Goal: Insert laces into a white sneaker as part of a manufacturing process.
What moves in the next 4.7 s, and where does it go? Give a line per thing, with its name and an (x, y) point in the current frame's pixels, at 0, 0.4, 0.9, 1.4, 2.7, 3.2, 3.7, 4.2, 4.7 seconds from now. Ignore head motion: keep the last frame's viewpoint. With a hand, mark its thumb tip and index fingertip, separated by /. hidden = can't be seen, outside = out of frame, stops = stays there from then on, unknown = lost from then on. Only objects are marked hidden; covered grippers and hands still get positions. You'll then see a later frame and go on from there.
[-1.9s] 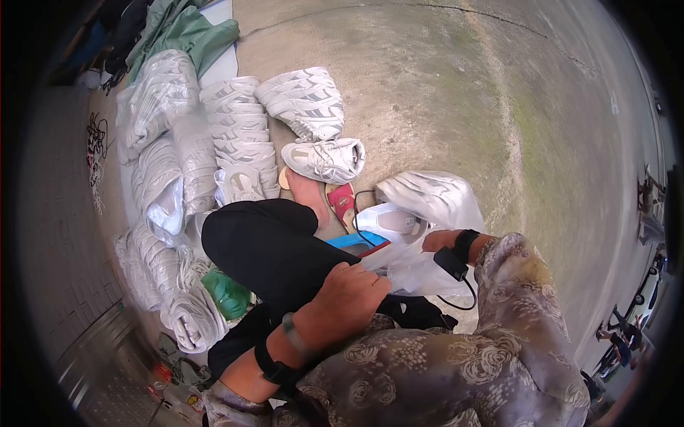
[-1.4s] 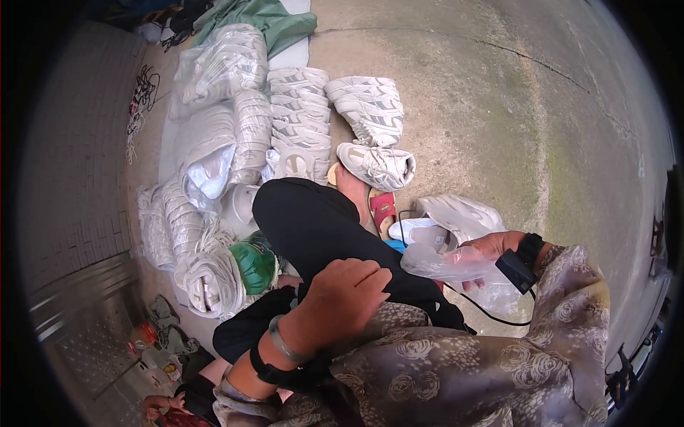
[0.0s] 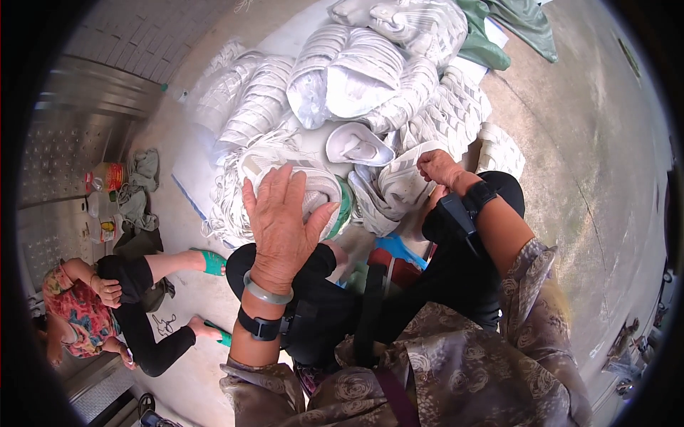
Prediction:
thick stack of white shoe uppers: (299, 187) (297, 190) (293, 182) (279, 227) stops
thin stack of white shoe uppers: (408, 176) (412, 177) (420, 182) (419, 122) (265, 119) (197, 150) (155, 100) (329, 254) (373, 235)
white sneaker upper with grey stripes: (358, 145) (358, 145) (358, 145) (358, 145) (359, 141) (443, 41) (451, 395) (425, 289) (439, 264)
left hand: (332, 206)/(301, 174) (317, 209)/(292, 176) (312, 213)/(291, 180) (385, 155)/(353, 114) (187, 149)/(222, 100) (179, 259)/(165, 186) (164, 257)/(134, 187) (319, 335)/(350, 269) (379, 301)/(388, 286)
right hand: (418, 167)/(415, 169) (424, 175)/(421, 177) (427, 188)/(434, 187) (429, 135)/(423, 129) (382, 145)/(380, 143) (547, 68)/(515, 38) (592, 358)/(557, 382) (498, 304)/(426, 295) (483, 272)/(498, 157)

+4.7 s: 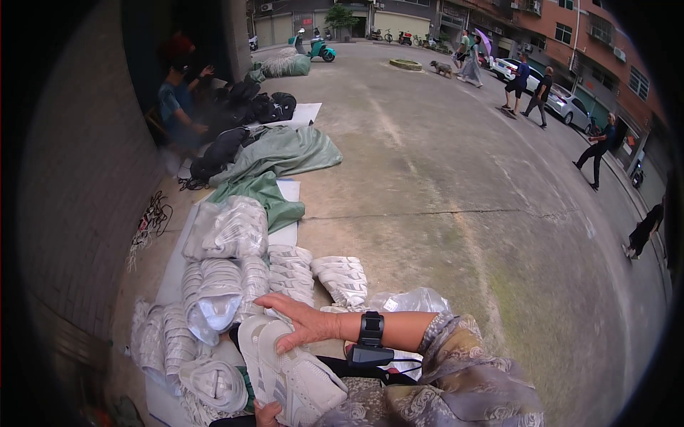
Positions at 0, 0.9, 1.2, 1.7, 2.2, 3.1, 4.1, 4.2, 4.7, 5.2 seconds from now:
thick stack of white shoe uppers: (214, 386) (196, 388) (189, 392) (186, 388) (178, 386) (201, 382) (204, 385) stops
thin stack of white shoe uppers: (262, 379) (214, 376) (206, 381) hidden hidden hidden hidden hidden hidden hidden
white sneaker upper with grey stripes: (291, 368) (220, 372) (207, 376) (207, 384) (201, 387) (223, 385) (222, 384) (222, 385) (220, 384) (224, 390)
left hand: (283, 407)/(288, 398) (223, 393)/(221, 395) (208, 391)/(194, 400) (226, 390)/(200, 378) (216, 390)/(193, 380) (263, 400)/(231, 383) (249, 391)/(224, 375) (250, 389)/(225, 377) (252, 389)/(226, 376) (194, 407)/(192, 406)
right hand: (283, 355)/(254, 305) (205, 349)/(208, 351) (191, 355)/(200, 361) (197, 361)/(205, 366) (190, 374)/(194, 368) (244, 388)/(230, 373) (233, 376)/(227, 366) (237, 378)/(228, 368) (240, 380)/(227, 369) (244, 391)/(226, 376)

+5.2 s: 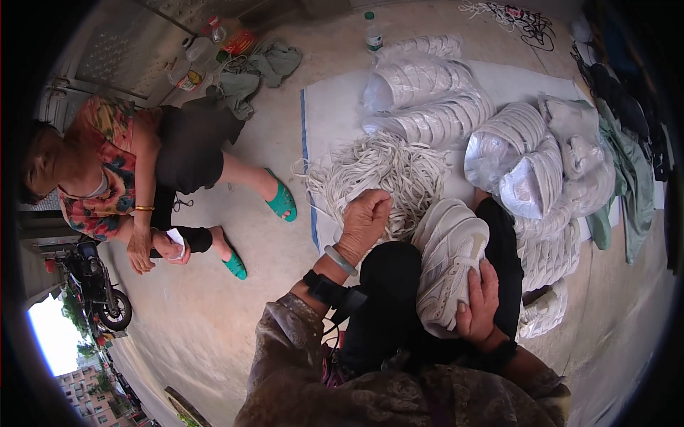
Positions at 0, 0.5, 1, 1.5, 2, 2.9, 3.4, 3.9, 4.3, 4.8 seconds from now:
thick stack of white shoe uppers: (440, 235) (441, 225) (445, 229) (454, 254) stops
flat white shoelace: hidden (386, 192) (410, 189) (469, 340) (467, 327) (618, 258) (505, 319) (535, 271) (496, 270) (538, 290)
left hand: (388, 201)/(387, 198) (385, 205)/(385, 202) (407, 180)/(405, 191) (469, 351)/(473, 354) (434, 326)/(422, 324) (305, 178)/(275, 185) (483, 334)/(473, 331) (391, 260)/(385, 268) (407, 272)/(403, 278) (452, 316)/(450, 313)
right hand: (460, 305)/(473, 271) (462, 305)/(475, 268) (462, 300)/(475, 264) (444, 348)/(454, 311) (500, 347)/(503, 341) unknown

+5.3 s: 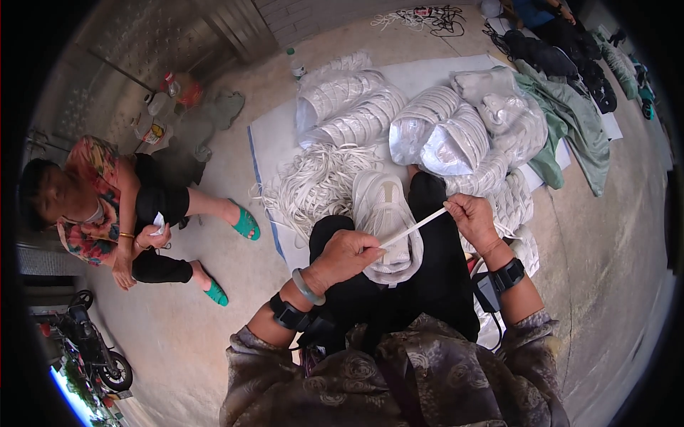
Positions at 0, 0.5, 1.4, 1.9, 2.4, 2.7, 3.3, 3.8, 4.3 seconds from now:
flat white shoelace: (415, 226) (449, 222) (461, 230) (460, 243) (462, 216) (458, 214) (459, 243) (406, 219) (391, 220)
left hand: (380, 253)/(377, 251) (395, 248)/(388, 237) (373, 232)/(367, 226) (377, 257)/(368, 238) (379, 231)/(368, 211) (416, 277)/(417, 247) (418, 276)/(419, 256) (378, 225)/(374, 215) (380, 228)/(372, 219)
right hand: (445, 205)/(447, 205) (404, 241)/(407, 235) (410, 230)/(408, 214) (410, 256)/(410, 236) (410, 210)/(410, 209) (417, 211)/(414, 215) (423, 229)/(420, 233) (412, 220)/(412, 223) (402, 221)/(401, 222)

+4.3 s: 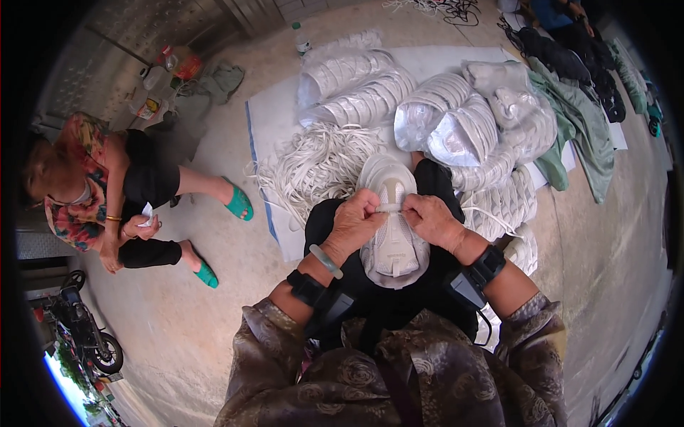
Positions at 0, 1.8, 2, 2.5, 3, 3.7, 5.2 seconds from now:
left hand: (383, 217)/(375, 207) (384, 220)/(378, 208) (385, 219)/(379, 207) (388, 222)/(388, 209) (388, 218)/(385, 212) (289, 215)/(289, 221) (319, 230)/(324, 211)
right hand: (407, 212)/(406, 212) (406, 211)/(406, 210) (402, 212)/(402, 209) (411, 216)/(408, 215) (403, 216)/(402, 214) (410, 218)/(417, 198) (429, 214)/(424, 196)

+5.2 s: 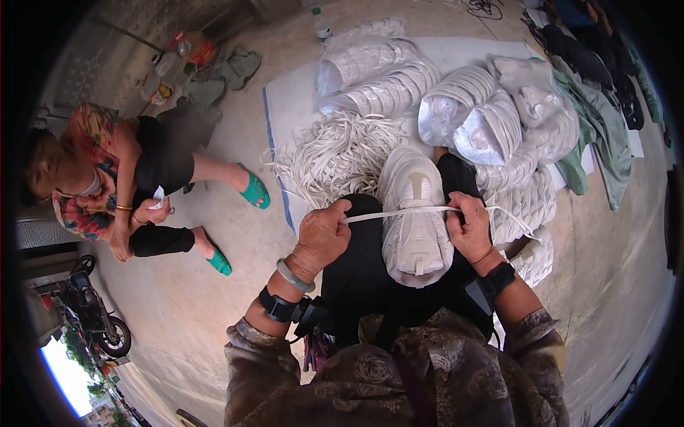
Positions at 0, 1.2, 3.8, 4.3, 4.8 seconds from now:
flat white shoelace: (415, 209) (406, 203) hidden (445, 218) (431, 202)
left hand: (341, 226)/(347, 206) (268, 178)/(271, 173) unknown

